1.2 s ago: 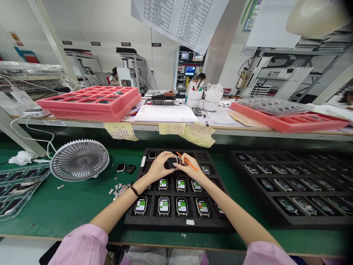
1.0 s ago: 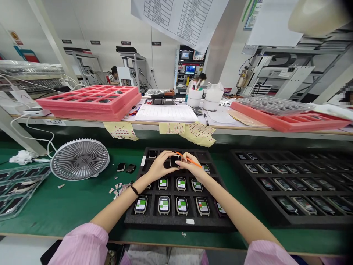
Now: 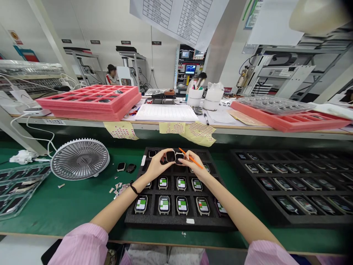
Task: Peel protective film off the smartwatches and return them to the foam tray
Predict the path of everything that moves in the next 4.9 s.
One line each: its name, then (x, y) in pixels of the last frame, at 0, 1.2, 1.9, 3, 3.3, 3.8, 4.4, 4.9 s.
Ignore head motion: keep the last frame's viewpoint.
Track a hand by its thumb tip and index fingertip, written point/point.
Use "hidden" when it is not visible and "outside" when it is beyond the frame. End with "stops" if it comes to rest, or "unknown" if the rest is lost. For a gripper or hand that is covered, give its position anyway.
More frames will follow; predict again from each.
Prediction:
orange stick tool: (191, 158) hidden (213, 163) (194, 150) (192, 150) (197, 154) (194, 152) (194, 154)
silver smartwatch: (170, 156) (149, 165) stops
silver smartwatch: (180, 158) (202, 154) (202, 156) hidden hidden hidden hidden hidden
silver smartwatch: (192, 167) (192, 167) (195, 168) (175, 153) (172, 151) (174, 151) (176, 154) (175, 156)
silver smartwatch: (207, 168) (207, 168) (206, 170) (190, 154) (186, 150) (190, 152) (187, 152) (183, 154)
left hand: (174, 161)/(173, 150) (147, 160)/(150, 160) (196, 165)/(192, 165) (179, 149)/(176, 149) (178, 154)/(173, 149) (178, 158)/(174, 149) (178, 155)/(177, 150) (177, 154)/(178, 152)
right hand: (180, 159)/(189, 160) (202, 153)/(208, 156) (208, 161)/(205, 163) (187, 156)/(187, 148) (184, 154)/(183, 147) (185, 157)/(185, 148) (187, 153)/(185, 148) (186, 153)/(183, 151)

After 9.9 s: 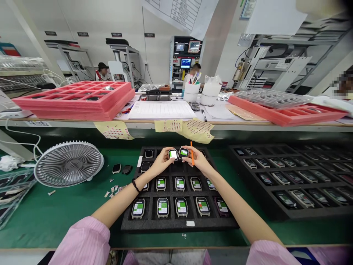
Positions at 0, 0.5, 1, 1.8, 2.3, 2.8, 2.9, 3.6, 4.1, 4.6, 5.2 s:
silver smartwatch: (173, 154) (172, 159) (172, 156) (175, 155) (174, 155) (173, 154) (173, 155) (173, 154) (173, 153) (176, 158) (175, 161)
silver smartwatch: (184, 153) (185, 155) (186, 156) (186, 155) (184, 153) (187, 154) (188, 155) (185, 153) (183, 154) (182, 157) (182, 160)
left hand: (176, 157)/(174, 149) (175, 153)/(174, 154) (178, 159)/(174, 153) (178, 160)/(176, 152) (177, 158)/(175, 151) (178, 158)/(174, 151) (178, 159)/(174, 151) (178, 162)/(174, 150) (176, 159)/(174, 149) (179, 162)/(179, 152) (178, 166)/(181, 155)
right hand: (182, 158)/(182, 147) (184, 154)/(182, 149) (187, 151)/(183, 149) (186, 152)/(182, 148) (184, 156)/(182, 147) (185, 153)/(183, 149) (186, 152)/(184, 149) (182, 161)/(182, 148) (181, 158)/(180, 148) (183, 153)/(178, 148) (182, 163)/(176, 155)

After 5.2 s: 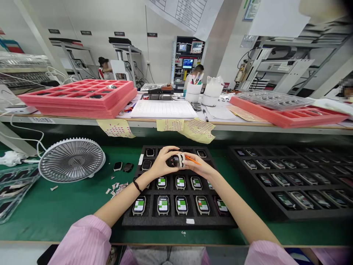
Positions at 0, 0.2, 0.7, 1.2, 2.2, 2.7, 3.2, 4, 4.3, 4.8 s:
orange stick tool: (192, 159) (193, 160) (191, 161) (190, 161) (205, 158) (205, 159) (204, 160) (200, 156) (193, 157) (196, 155)
silver smartwatch: (176, 160) (177, 161) (176, 161) (176, 162) (174, 156) (174, 157) (174, 158) (175, 157) (177, 159) (174, 154)
left hand: (179, 166)/(182, 154) (179, 167)/(183, 155) (179, 167)/(183, 155) (179, 166)/(183, 155) (179, 163)/(178, 149) (179, 164)/(179, 150) (179, 164)/(180, 151) (180, 164)/(180, 152) (182, 166)/(182, 151) (180, 160)/(177, 147)
right hand: (182, 162)/(176, 154) (183, 163)/(177, 156) (180, 165)/(176, 156) (180, 163)/(175, 154) (202, 149)/(190, 160) (201, 149)/(189, 160) (199, 150)/(188, 161) (191, 151)/(191, 156) (181, 158)/(190, 157) (187, 153)/(193, 155)

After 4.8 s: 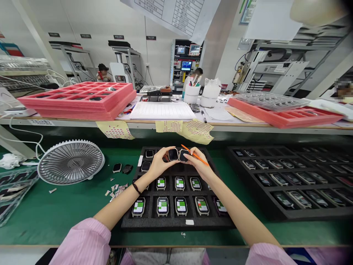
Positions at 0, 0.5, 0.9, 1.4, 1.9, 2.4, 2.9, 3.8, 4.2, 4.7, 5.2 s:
orange stick tool: (195, 155) (188, 158) (191, 157) (169, 176) (160, 179) (182, 156) (188, 154) stops
silver smartwatch: (173, 155) (172, 155) (162, 165) (163, 168) stops
silver smartwatch: (184, 155) (180, 156) (177, 167) stops
silver smartwatch: hidden (145, 184) (145, 184) (144, 184) (145, 185) (158, 163) (169, 154) stops
silver smartwatch: (161, 183) (161, 183) (161, 183) (161, 183) (158, 183) (176, 161) (180, 157) stops
left hand: (179, 161)/(176, 148) (176, 162)/(174, 150) (167, 168)/(164, 160) (149, 178)/(145, 180) (149, 182)/(150, 179) (160, 169)/(161, 155) (169, 149)/(172, 148) (171, 152)/(173, 150) (171, 152)/(174, 150) (172, 154)/(174, 150) (173, 156)/(174, 149)
right hand: (186, 154)/(193, 155) (179, 158)/(186, 158) (184, 153)/(185, 158) (164, 179)/(165, 182) (159, 180)/(156, 179) (176, 155)/(174, 154) (180, 160)/(179, 152) (182, 159)/(180, 154) (182, 158)/(180, 154) (183, 156)/(181, 154) (181, 161)/(181, 152)

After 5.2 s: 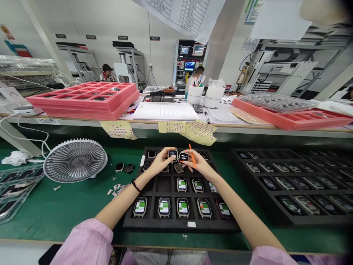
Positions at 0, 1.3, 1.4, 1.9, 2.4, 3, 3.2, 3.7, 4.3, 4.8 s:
right hand: (184, 162)/(183, 153) (186, 156)/(185, 155) (187, 156)/(186, 155) (185, 159)/(185, 154) (186, 157)/(184, 153) (186, 157)/(185, 153) (188, 155)/(186, 153) (184, 162)/(184, 153) (188, 155)/(186, 155) (185, 161)/(186, 152)

